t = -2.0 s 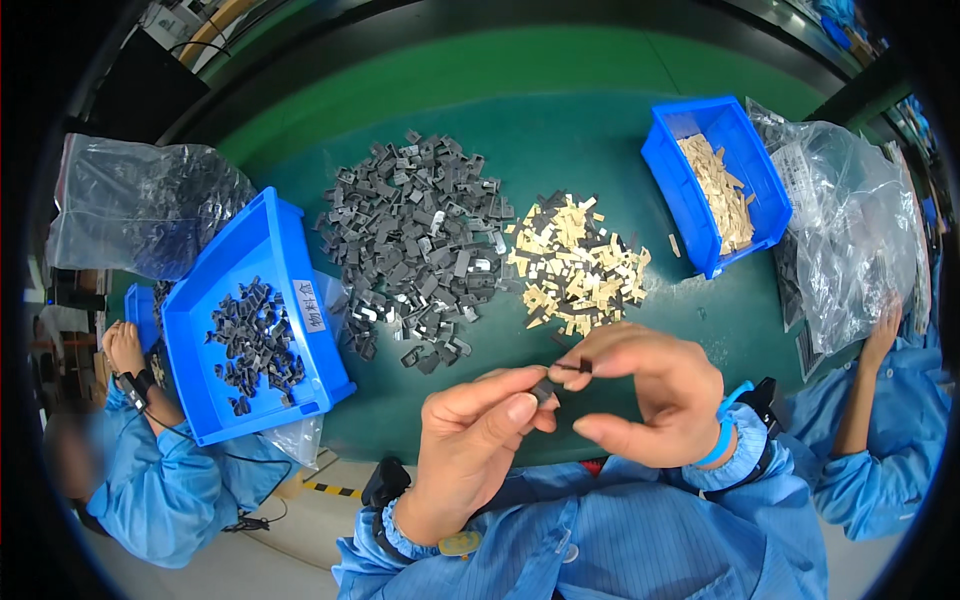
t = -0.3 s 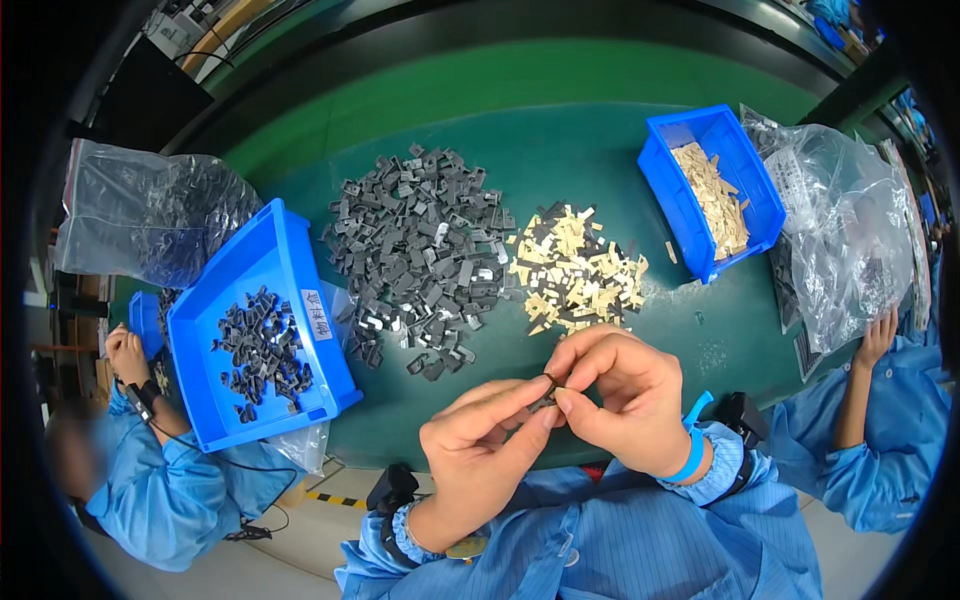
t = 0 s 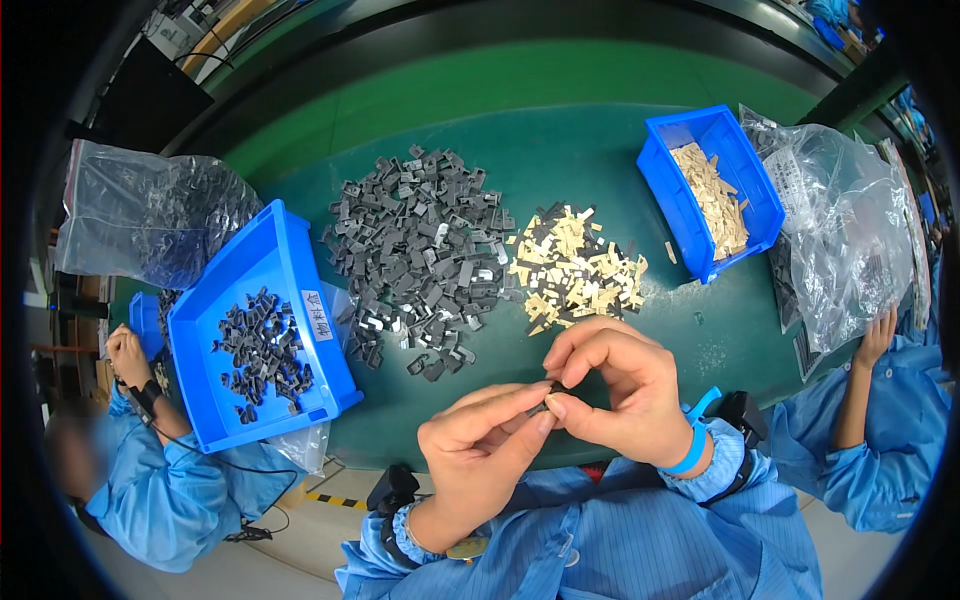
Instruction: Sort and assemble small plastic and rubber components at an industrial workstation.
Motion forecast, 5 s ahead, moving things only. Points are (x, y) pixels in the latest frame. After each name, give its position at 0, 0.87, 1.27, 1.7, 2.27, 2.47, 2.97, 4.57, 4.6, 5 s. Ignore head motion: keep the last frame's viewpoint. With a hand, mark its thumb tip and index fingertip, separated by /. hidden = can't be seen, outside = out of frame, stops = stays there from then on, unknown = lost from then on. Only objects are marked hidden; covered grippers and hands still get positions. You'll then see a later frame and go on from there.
dark gray plastic clip: (542, 405) (557, 414) (552, 411) (529, 475) hidden hidden hidden hidden hidden hidden
small black adhesive rubber pad: hidden hidden hidden hidden hidden (543, 343) hidden (543, 387) stops
left hand: (544, 420)/(542, 384) (564, 427)/(553, 362) (533, 424)/(555, 392) (488, 476)/(511, 454) (392, 403)/(364, 361) (525, 405)/(523, 367) (548, 379)/(568, 376) (536, 397)/(545, 382) (535, 397)/(542, 379) (534, 398)/(533, 376)
right hand: (557, 395)/(571, 383) (569, 400)/(573, 407) (567, 408)/(569, 413) (570, 436)/(594, 400) (563, 327)/(556, 320) (572, 345)/(563, 335) (583, 377)/(572, 353) (567, 391)/(561, 383) (566, 393)/(559, 384) (554, 398)/(541, 390)

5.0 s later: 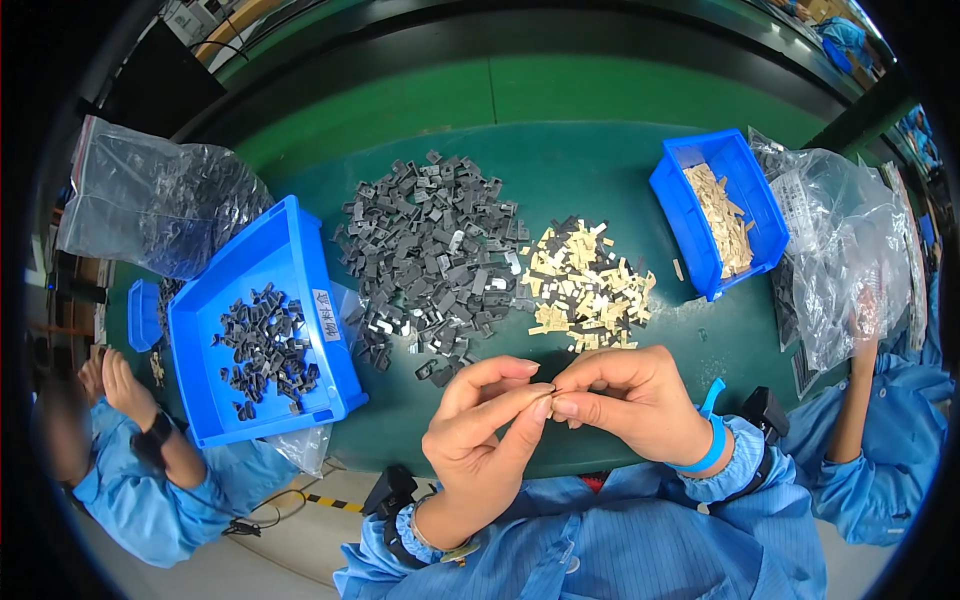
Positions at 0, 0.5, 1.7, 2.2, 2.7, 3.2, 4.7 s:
small black adhesive rubber pad: (552, 394) (558, 399) (550, 442) (558, 375) (574, 360) (551, 382) (552, 387)
left hand: (544, 406)/(545, 384) (540, 407)/(551, 388) (533, 460)/(558, 463) (500, 403)/(479, 369) (479, 379)/(486, 357) (533, 427)/(550, 405) (540, 427)/(540, 388)
right hand: (563, 407)/(551, 399) (576, 401)/(568, 397) (580, 440)/(580, 424) (574, 378)/(581, 372) (589, 364)/(595, 355) (550, 429)/(566, 379) (564, 401)/(569, 397)

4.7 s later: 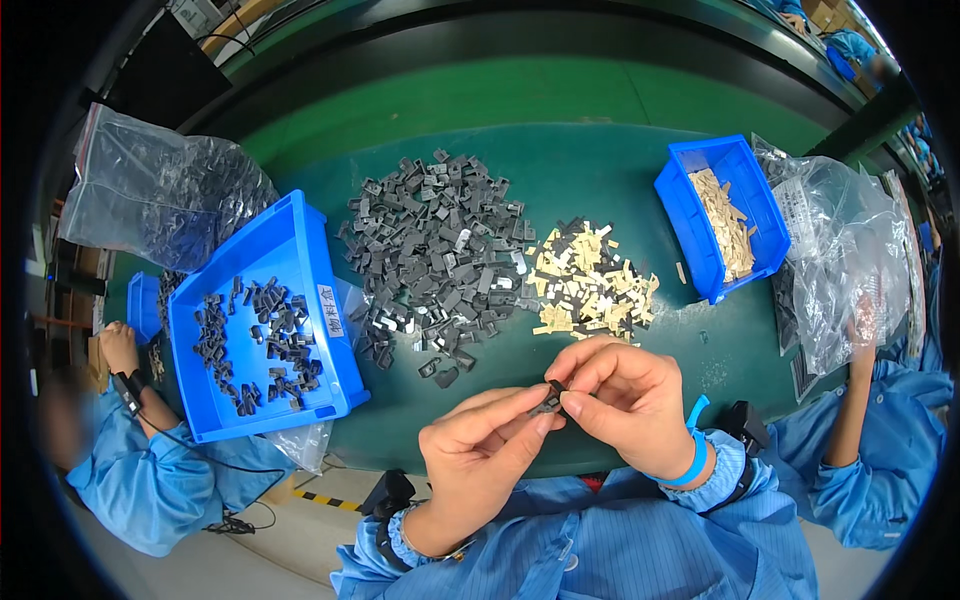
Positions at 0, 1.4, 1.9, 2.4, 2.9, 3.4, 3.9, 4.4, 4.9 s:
dark gray plastic clip: (546, 405) (553, 413) (556, 411) (524, 457) hidden hidden hidden hidden hidden
small black adhesive rubber pad: (545, 330) (545, 330) (545, 330) (545, 330) (545, 330) (548, 329) (549, 372) (554, 396) (539, 385)
left hand: (544, 426)/(545, 387) (562, 432)/(560, 385) (549, 428)/(558, 391) (481, 461)/(496, 433) (319, 384)/(298, 351) (522, 397)/(522, 368) (533, 388)/(557, 379) (551, 409)/(559, 392) (533, 402)/(550, 394)
right hand: (568, 400)/(573, 396) (570, 407)/(576, 412) (566, 407)/(562, 417) (576, 434)/(600, 405) (570, 337)/(564, 320) (569, 333)/(563, 323) (587, 380)/(572, 361) (572, 404)/(569, 384) (588, 376)/(576, 361)

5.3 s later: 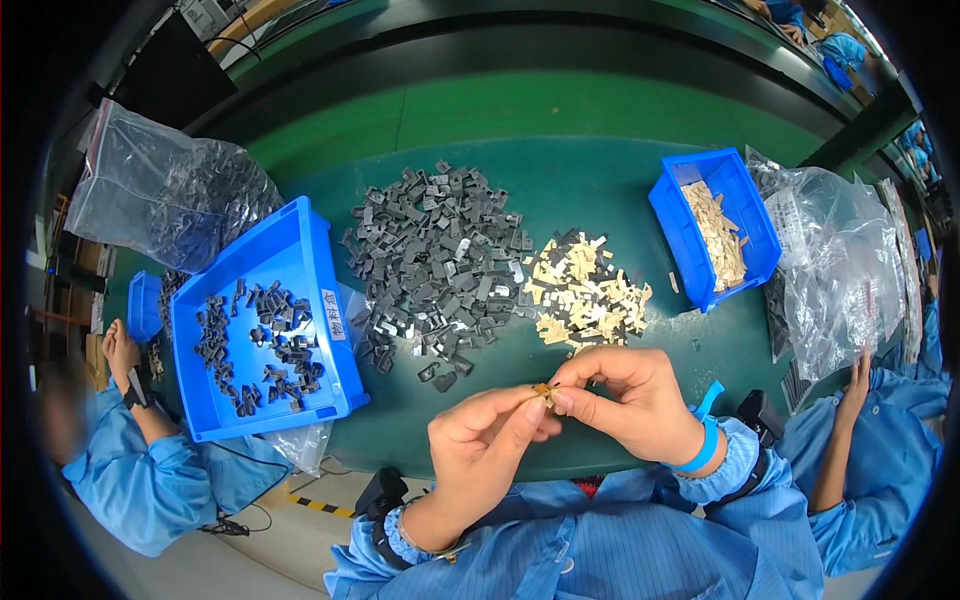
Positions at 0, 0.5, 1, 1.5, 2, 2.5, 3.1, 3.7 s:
small black adhesive rubber pad: (545, 393) (543, 392) (498, 385) (490, 406) (546, 443) (573, 353) (559, 350) (520, 406)
dark gray plastic clip: hidden hidden hidden hidden hidden (462, 365) (492, 394) (531, 428)
left hand: (537, 405)/(546, 386) (531, 405)/(534, 384) (479, 397)/(492, 382) (478, 423)/(477, 410) (519, 464)/(550, 467) (480, 403)/(454, 363) (461, 377)/(459, 355) (506, 422)/(522, 409)
right hand: (561, 399)/(552, 389) (552, 402)/(542, 394) (619, 356)/(615, 347) (760, 236)/(767, 229) (569, 437)/(568, 429) (584, 361)/(589, 356) (578, 361)/(582, 355) (528, 451)/(538, 400)

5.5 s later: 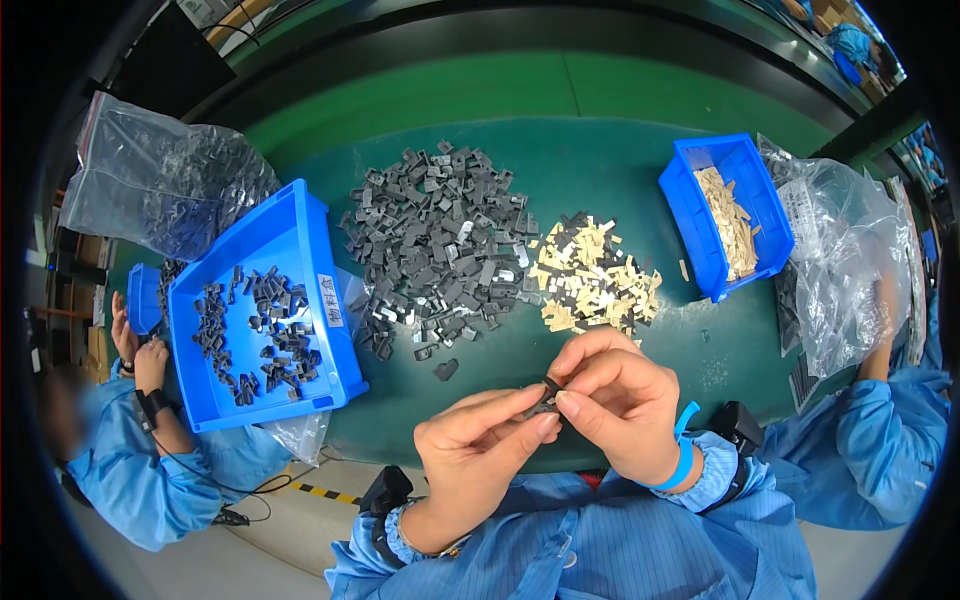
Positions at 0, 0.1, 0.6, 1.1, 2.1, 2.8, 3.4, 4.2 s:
dark gray plastic clip: (542, 405) (541, 403) (542, 408) (542, 406) (540, 406) (542, 409) (553, 422) hidden
left hand: (543, 425)/(540, 387) (543, 424)/(540, 385) (546, 427)/(540, 387) (547, 426)/(541, 386) (538, 428)/(536, 388) (549, 423)/(539, 369) (537, 438)/(555, 408) (245, 358)/(235, 327)
right hand: (560, 404)/(564, 396) (558, 404)/(564, 397) (560, 403)/(564, 399) (561, 404)/(568, 403) (552, 403)/(560, 393) (567, 397)/(562, 398) (571, 425)/(565, 421) (704, 309)/(709, 307)

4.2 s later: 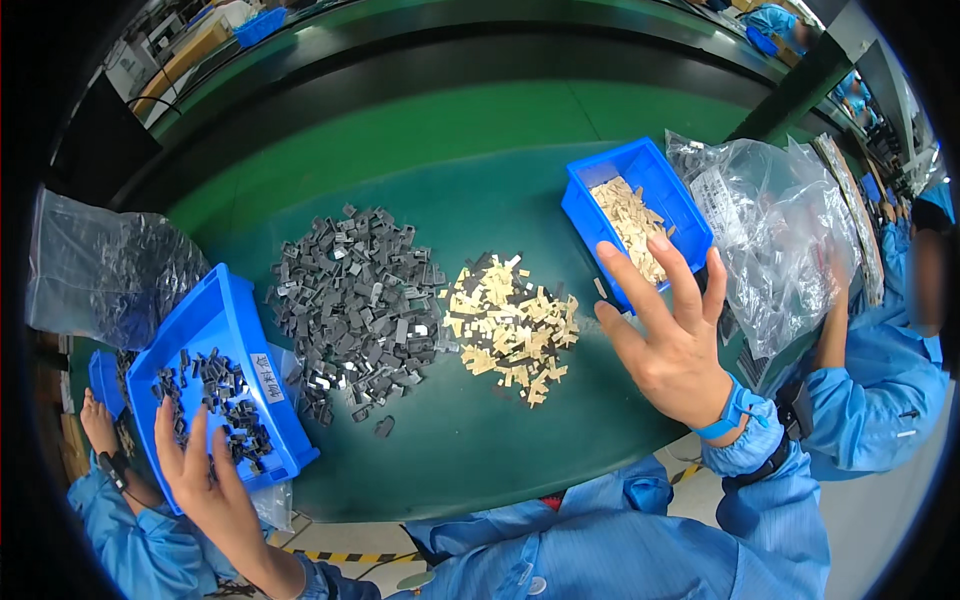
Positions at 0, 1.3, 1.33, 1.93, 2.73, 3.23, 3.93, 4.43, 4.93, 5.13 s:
small black adhesive rubber pad: hidden (502, 430) (502, 430) (517, 436) (488, 419) (469, 437) (481, 432) (416, 453) (484, 470) (476, 475)
left hand: (204, 443)/(188, 415) (497, 446)/(506, 422) (498, 446)/(508, 424) (508, 447)/(517, 437) (479, 439)/(505, 426) (465, 442)/(468, 422) (475, 446)/(480, 424) (416, 464)/(408, 447) (473, 485)/(493, 496) (466, 492)/(494, 498)
right hand: (624, 325)/(628, 322) (513, 435)/(505, 414) (513, 438)/(506, 416) (532, 421)/(527, 408) (527, 410)/(521, 388) (491, 442)/(488, 428) (496, 444)/(487, 429) (675, 246)/(676, 241) (526, 446)/(519, 434) (502, 472)/(497, 460)

